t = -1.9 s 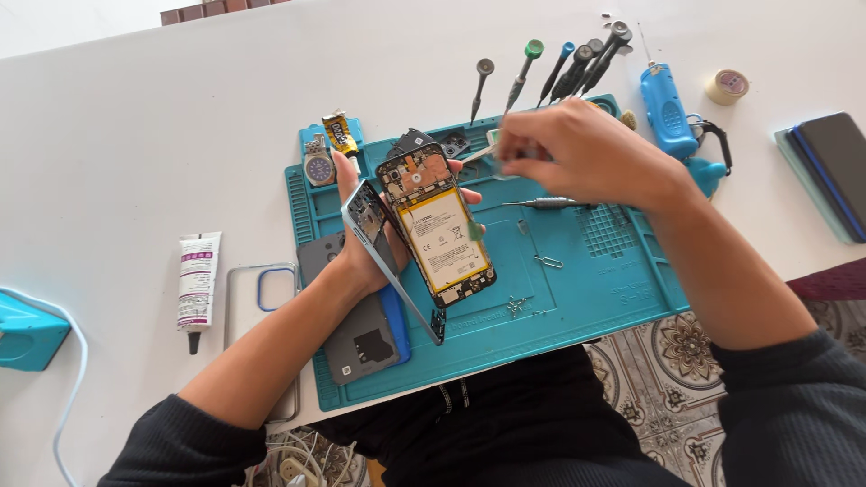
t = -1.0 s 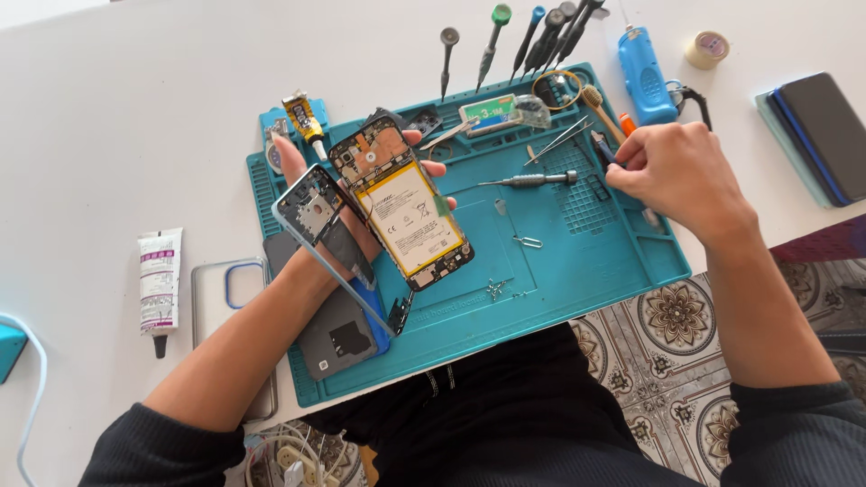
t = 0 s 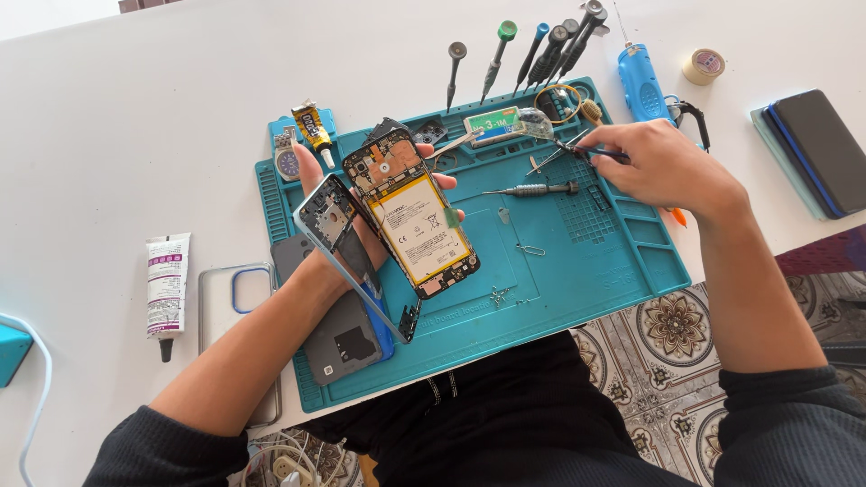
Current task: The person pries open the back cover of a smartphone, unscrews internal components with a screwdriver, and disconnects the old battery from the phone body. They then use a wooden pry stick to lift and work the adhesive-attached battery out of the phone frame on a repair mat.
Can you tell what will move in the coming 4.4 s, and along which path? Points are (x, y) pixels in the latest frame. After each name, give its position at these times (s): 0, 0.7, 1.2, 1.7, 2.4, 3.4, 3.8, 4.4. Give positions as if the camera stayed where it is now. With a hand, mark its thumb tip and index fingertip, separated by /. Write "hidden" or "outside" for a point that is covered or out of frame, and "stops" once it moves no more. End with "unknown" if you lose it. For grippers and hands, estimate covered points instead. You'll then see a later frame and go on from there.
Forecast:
dark blue pry tool: (609, 154) hidden hidden (540, 153) (563, 106) (661, 131) (552, 164) (610, 149)
small black phone speaker module: (574, 150) (580, 149) (544, 174) (550, 172) (550, 172) (550, 172) (540, 173) (586, 148)
right hand: (596, 159)/(580, 141) (597, 135)/(599, 129) (570, 173)/(581, 150) (560, 110)/(549, 114) (556, 129)/(544, 142) (636, 125)/(652, 144) (545, 207)/(576, 184) (581, 198)/(615, 179)

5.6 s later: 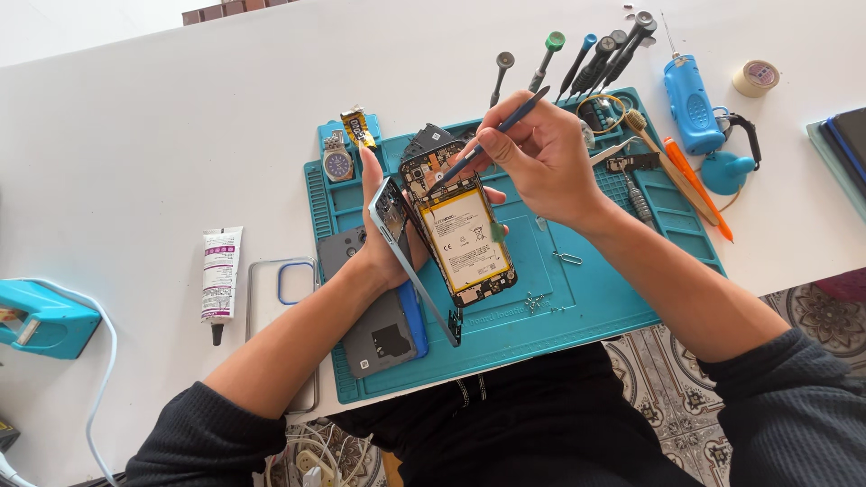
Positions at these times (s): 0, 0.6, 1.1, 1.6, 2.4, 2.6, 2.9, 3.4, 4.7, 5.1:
opened smartphone body with battery: (459, 225) (458, 227) (458, 227) (457, 227) (453, 211) (447, 199) (459, 173) (476, 151) (485, 235) (484, 231)
light blue phone frame: (414, 260) (416, 260) (416, 259) (418, 259) (396, 265) (395, 261) (395, 253) (382, 259) (367, 320) (367, 320)
dark blue pry tool: (487, 141) (487, 136) (487, 138) (487, 133) (496, 155) (498, 154) (527, 133) (552, 112) (523, 158) (585, 235)
left hand: (354, 149)/(480, 153) (355, 154)/(480, 155) (353, 153)/(479, 155) (354, 157)/(479, 160) (343, 146)/(458, 150) (336, 138)/(446, 141) (365, 110)/(437, 157) (382, 191)/(388, 185) (454, 277)/(448, 202) (458, 278)/(452, 191)
right hand: (481, 136)/(483, 136) (480, 129)/(480, 130) (479, 128)/(479, 129) (474, 130)/(474, 135) (466, 171)/(501, 180) (457, 203)/(495, 176) (478, 174)/(517, 154) (498, 154)/(543, 135) (488, 230)/(518, 182) (560, 275)/(579, 246)

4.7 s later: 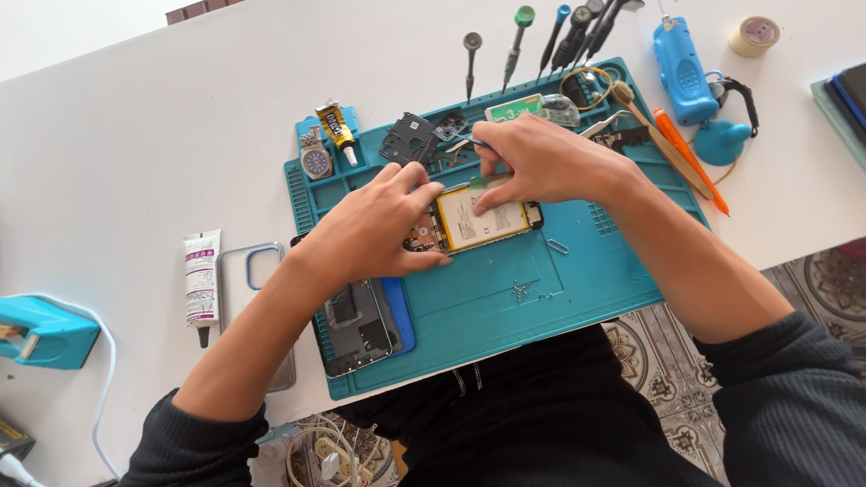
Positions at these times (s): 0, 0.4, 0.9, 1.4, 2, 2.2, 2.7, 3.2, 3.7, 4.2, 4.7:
opened smartphone body with battery: (470, 221) (468, 216) (470, 227) (471, 240) stops
dark blue pry tool: (479, 145) (542, 224) (589, 210) (628, 198) (579, 201) stops
grey precision screwdriver: (620, 175) (620, 175) (620, 175) (620, 175) (620, 175) (620, 175) (640, 185) (635, 210) (677, 120) (580, 259) (579, 277)
small black phone speaker module: (624, 138) (624, 138) (624, 138) (624, 138) (624, 138) (624, 138) (624, 138) (591, 131) (592, 138) stops
left hand: (442, 265)/(433, 188) (446, 265)/(436, 177) (443, 276)/(439, 203) (440, 287)/(432, 218) (449, 292)/(433, 216) (456, 290)/(439, 209) (456, 289)/(437, 210) (459, 288)/(439, 210) (454, 293)/(438, 214) (464, 284)/(438, 214) (467, 268)/(439, 215)
right hand: (474, 214)/(502, 163) (549, 257)/(567, 226) (567, 224)/(612, 219) (607, 203)/(603, 190) (620, 160)/(619, 150) (684, 122)/(684, 119) (627, 166)/(644, 156) (624, 184)/(606, 135) (685, 115)/(721, 52) (562, 274)/(540, 257) (563, 287)/(545, 274)

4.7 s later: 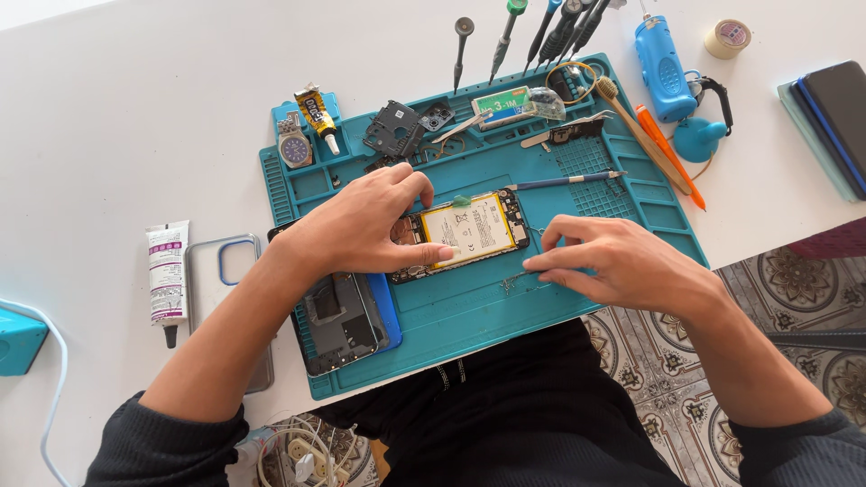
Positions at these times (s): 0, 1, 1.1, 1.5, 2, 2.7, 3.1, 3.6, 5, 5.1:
grey precision screwdriver: (566, 269) (568, 275) (558, 275) (551, 277) (556, 238) (461, 163) (506, 148) (532, 256) (474, 176) (466, 186)
left hand: (451, 262)/(421, 208) (451, 257)/(420, 208) (451, 258)/(420, 207) (453, 258)/(420, 209) (455, 257)/(423, 206) (434, 194)/(416, 163) (417, 183)/(410, 182) (416, 177)/(407, 175) (409, 172)/(409, 170) (406, 167)/(408, 164)
right hand: (546, 280)/(528, 268) (568, 288)/(545, 274) (558, 288)/(539, 276) (550, 290)/(533, 278) (554, 249)/(533, 236) (453, 178)/(448, 162) (479, 185)/(470, 172) (527, 277)/(513, 273) (459, 186)/(449, 176) (454, 195)/(441, 187)

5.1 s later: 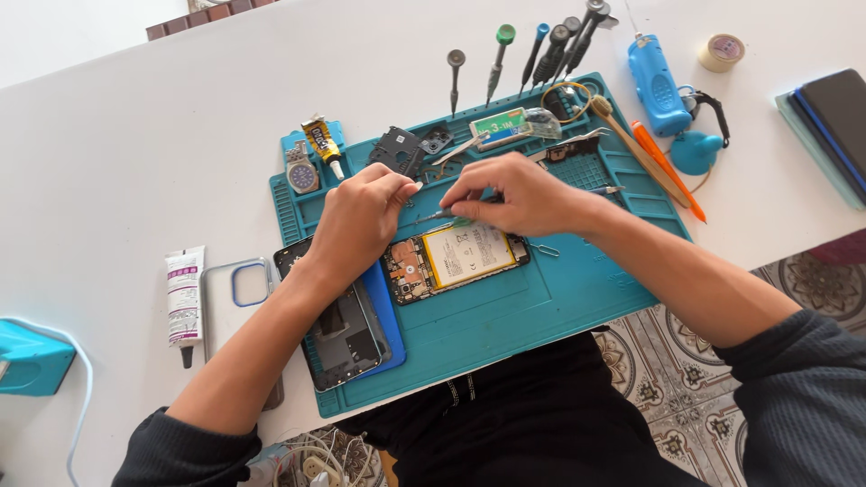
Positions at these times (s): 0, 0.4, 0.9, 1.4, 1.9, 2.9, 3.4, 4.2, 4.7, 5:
grey precision screwdriver: (463, 208) (469, 221) (468, 183) (465, 202) (461, 191) (486, 159) (496, 148) (488, 148) stops
left hand: (411, 188)/(413, 186) (408, 188)/(411, 185) (412, 185)/(412, 184) (409, 186)/(410, 185) (431, 218)/(416, 195) (411, 196)/(417, 191) (405, 172)/(407, 179) (413, 177)/(407, 179) stops
right hand: (457, 214)/(445, 207) (448, 235)/(436, 226) (465, 191)/(456, 179) (456, 216)/(449, 203) (452, 201)/(449, 188) (481, 168)/(476, 143) (490, 142)/(488, 123) (479, 148)/(475, 128) stops

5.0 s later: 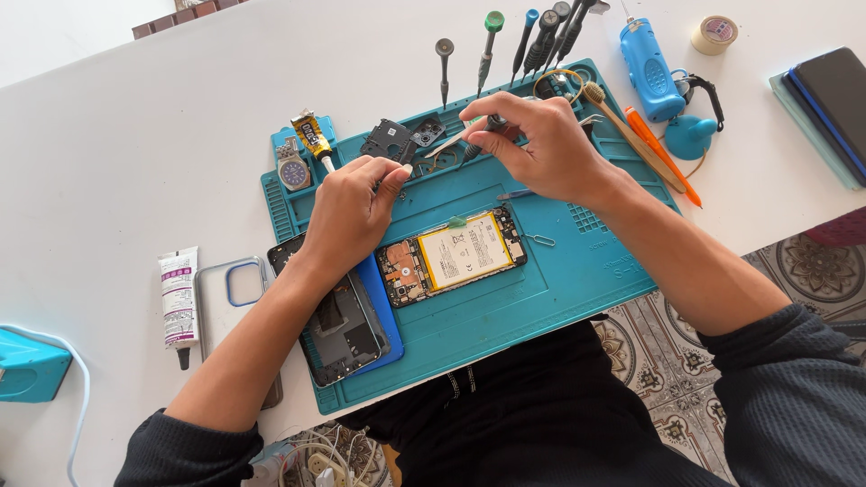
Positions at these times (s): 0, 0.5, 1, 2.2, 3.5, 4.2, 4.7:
grey precision screwdriver: (480, 142) (479, 144) (476, 143) (451, 164) (455, 168) (448, 184) (443, 190)
left hand: (408, 170)/(401, 172) (407, 172)/(401, 173) (406, 168)/(401, 170) (429, 206)/(420, 196) (403, 176)/(401, 215) (403, 174)/(411, 211) (402, 174)/(410, 211)
right hand: (472, 137)/(465, 117) (471, 138)/(461, 116) (469, 136)/(460, 111) (454, 158)/(452, 150) (446, 187)/(428, 130) (441, 198)/(452, 178) (439, 202)/(452, 182)

